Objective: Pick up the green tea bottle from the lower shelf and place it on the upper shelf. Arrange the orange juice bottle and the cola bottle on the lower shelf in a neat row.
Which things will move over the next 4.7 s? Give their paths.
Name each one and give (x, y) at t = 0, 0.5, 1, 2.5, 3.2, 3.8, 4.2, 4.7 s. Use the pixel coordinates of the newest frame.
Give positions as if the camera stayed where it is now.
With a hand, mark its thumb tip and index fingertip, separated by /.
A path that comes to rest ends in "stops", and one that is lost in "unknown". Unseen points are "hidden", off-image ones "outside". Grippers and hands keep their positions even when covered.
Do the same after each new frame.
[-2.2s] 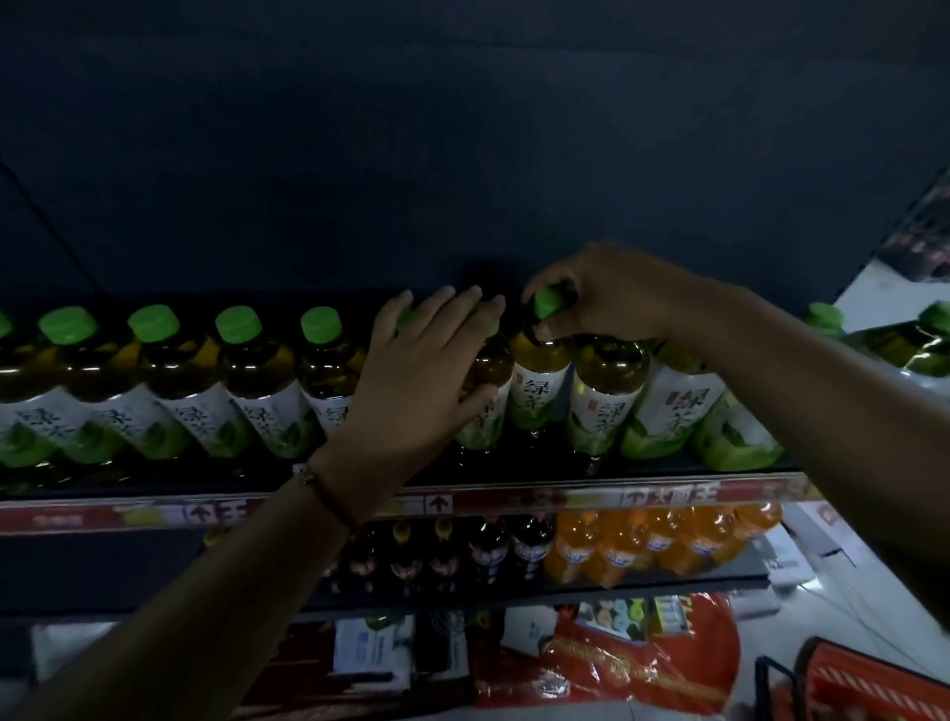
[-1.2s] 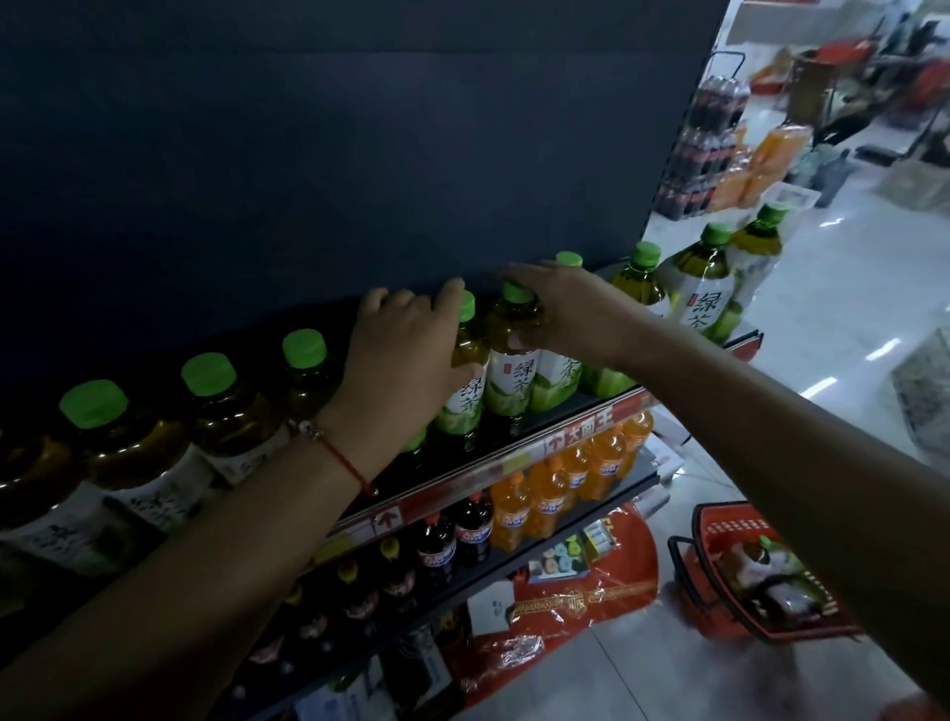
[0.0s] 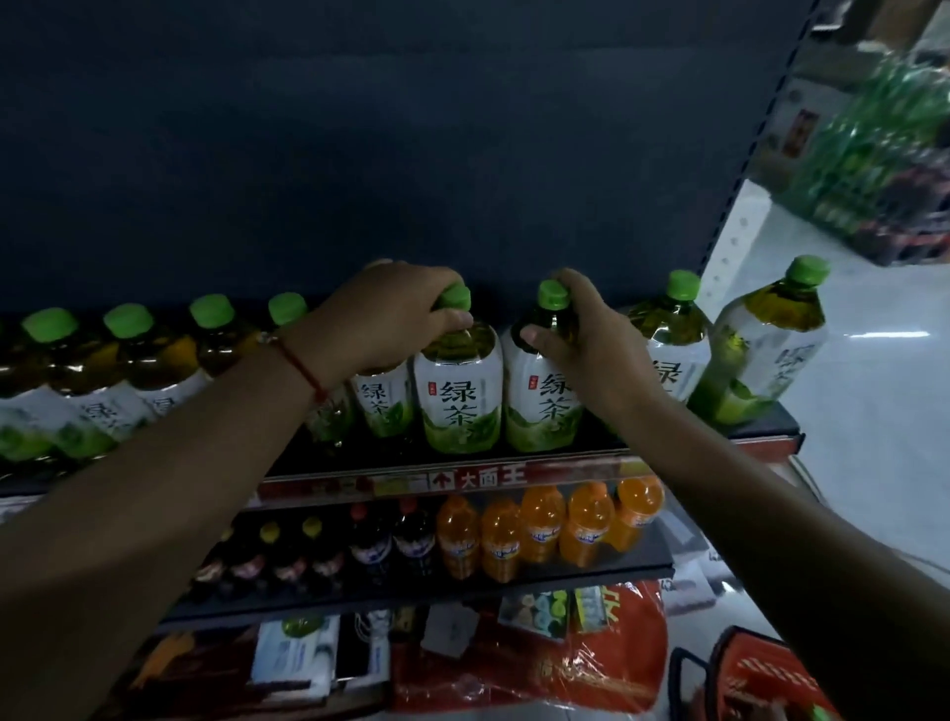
large green tea bottle: (665, 354) (665, 354) (652, 359) (620, 369) (618, 361) (618, 361) hidden hidden
large green tea bottle: (760, 352) (760, 352) (760, 352) (704, 361) (707, 355) (707, 355) hidden hidden
left hand: (474, 310)/(455, 313) (527, 350)/(524, 272) (565, 380)/(564, 281) (624, 396)/(652, 309) (654, 476)/(664, 407) (615, 606)/(598, 550) (608, 591)/(574, 550) (589, 562)/(566, 555)
right hand: (529, 325)/(554, 270) (535, 334)/(561, 255) (655, 332)/(659, 309) (710, 328)/(747, 293) (697, 439)/(735, 365) (656, 608)/(659, 548) (623, 563)/(653, 528) (611, 547)/(633, 518)

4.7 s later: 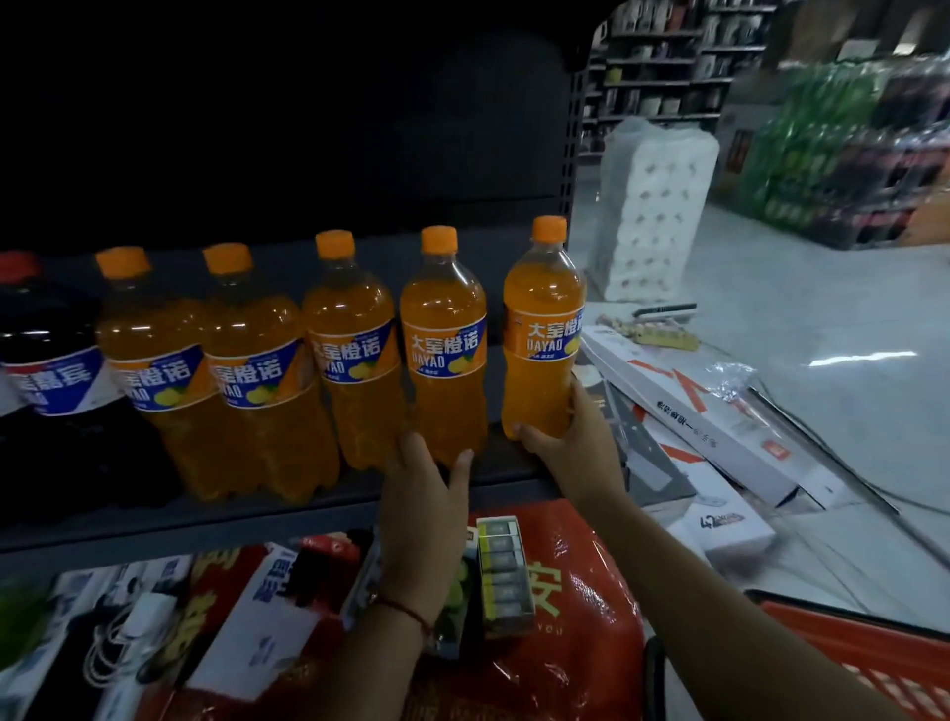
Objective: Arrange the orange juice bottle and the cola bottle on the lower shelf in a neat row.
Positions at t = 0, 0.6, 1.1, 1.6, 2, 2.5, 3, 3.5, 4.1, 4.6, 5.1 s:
orange juice bottle: (542, 334) (553, 341) (561, 343) (538, 332) stops
orange juice bottle: (444, 349) (473, 345) stops
orange juice bottle: (355, 354) (355, 354) (355, 354) (352, 354) (388, 360) (389, 361) (365, 358) stops
orange juice bottle: (266, 375) (266, 375) (266, 375) (273, 375) (300, 371) (308, 367) (280, 370) stops
orange juice bottle: (166, 378) (166, 378) (166, 378) (166, 378) (166, 378) (166, 378) (166, 378) (198, 374) (196, 377) (192, 377) (182, 373)
red-capped cola bottle: (62, 384) (62, 384) (62, 384) (62, 384) (62, 384) (62, 384) (62, 384) (69, 380) (76, 381) (39, 388) (53, 388)
left hand: (468, 448)/(428, 445) (510, 429)/(448, 393) (433, 462)/(379, 391) (315, 455)/(236, 422) (335, 452)/(268, 414) (329, 464)/(264, 412) (67, 417)/(6, 286) (77, 392)/(51, 286) (93, 388)/(71, 284) (52, 387)/outside outside
right hand: (511, 424)/(552, 377) (527, 431)/(563, 382) (539, 404)/(581, 343) (302, 264)/(314, 223) (349, 267)/(357, 215) (357, 266)/(364, 202) (89, 301)/(126, 265) (145, 286)/(168, 283) (133, 272)/(167, 250) (125, 282)/(163, 214) (20, 303)/(41, 235)

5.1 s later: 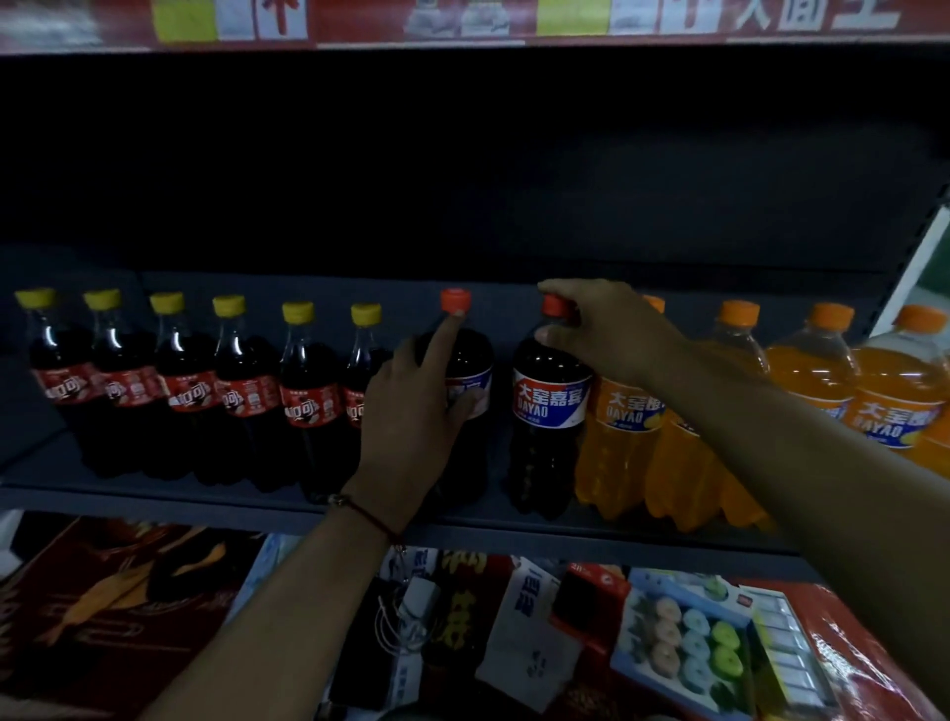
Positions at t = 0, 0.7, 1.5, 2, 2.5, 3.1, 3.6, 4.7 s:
red-capped cola bottle: (549, 403) (550, 404) (531, 396) stops
red-capped cola bottle: (457, 397) (482, 396) (426, 393) stops
yellow-capped cola bottle: (368, 404) (368, 404) (371, 407) (395, 406) (391, 405) (376, 404) stops
yellow-capped cola bottle: (310, 404) (310, 404) (333, 403) (354, 401) (360, 402) (316, 403) stops
yellow-capped cola bottle: (248, 394) (248, 394) (248, 394) (248, 394) (248, 394) (240, 394) (269, 395) (265, 397)
left hand: (473, 392)/(448, 310) (502, 405)/(463, 333) (340, 467)/(310, 432) (364, 469)/(336, 446) (369, 473)/(342, 434) (245, 475)/(222, 417) (278, 468)/(254, 428) (180, 458)/(169, 424)
right hand: (538, 333)/(540, 279) (546, 334)/(558, 272) (347, 337)/(372, 312) (387, 337)/(402, 303) (387, 336)/(401, 283) (316, 340)/(335, 276) (328, 331)/(342, 298) (279, 338)/(292, 275)

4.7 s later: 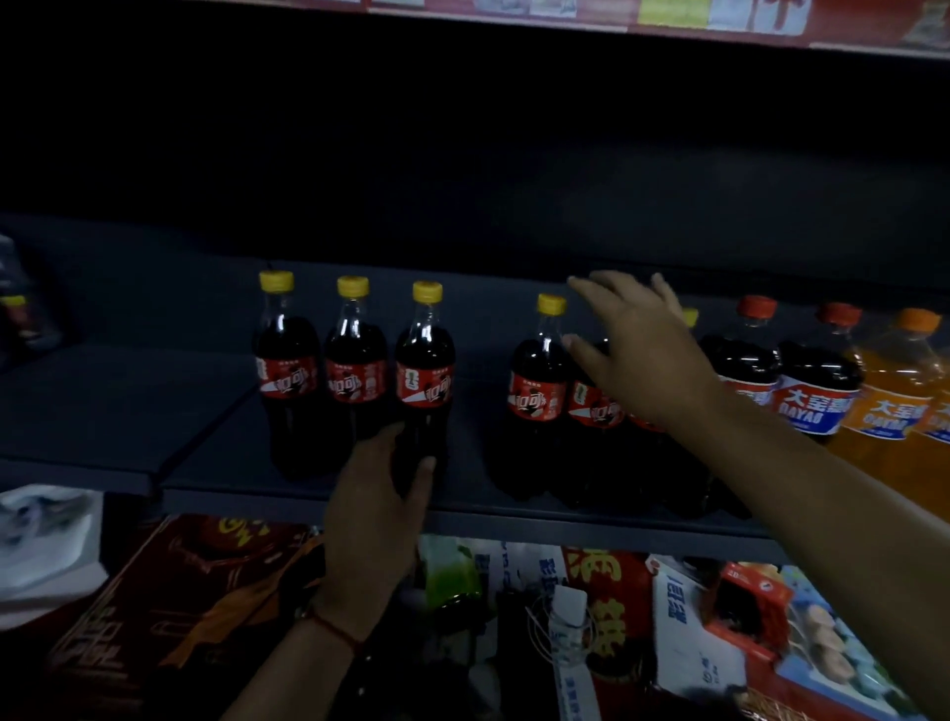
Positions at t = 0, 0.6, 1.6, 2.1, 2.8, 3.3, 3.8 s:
yellow-capped cola bottle: (425, 385) (438, 385) (475, 393) stops
yellow-capped cola bottle: (355, 381) (355, 381) (355, 381) (364, 386) (416, 387) stops
yellow-capped cola bottle: (287, 375) (287, 375) (285, 377) (306, 378) (361, 382) stops
left hand: (429, 459)/(399, 423) (442, 468)/(413, 437) (292, 444)/(247, 412) (322, 457)/(299, 423) (374, 460)/(351, 418) (369, 422)/(339, 368) (451, 365)/(445, 285)
right hand: (567, 336)/(576, 273) (544, 325)/(531, 284) (388, 344)/(382, 267) (343, 321)/(361, 313) (405, 320)/(420, 310) (419, 328)/(418, 268) (552, 348)/(559, 291)

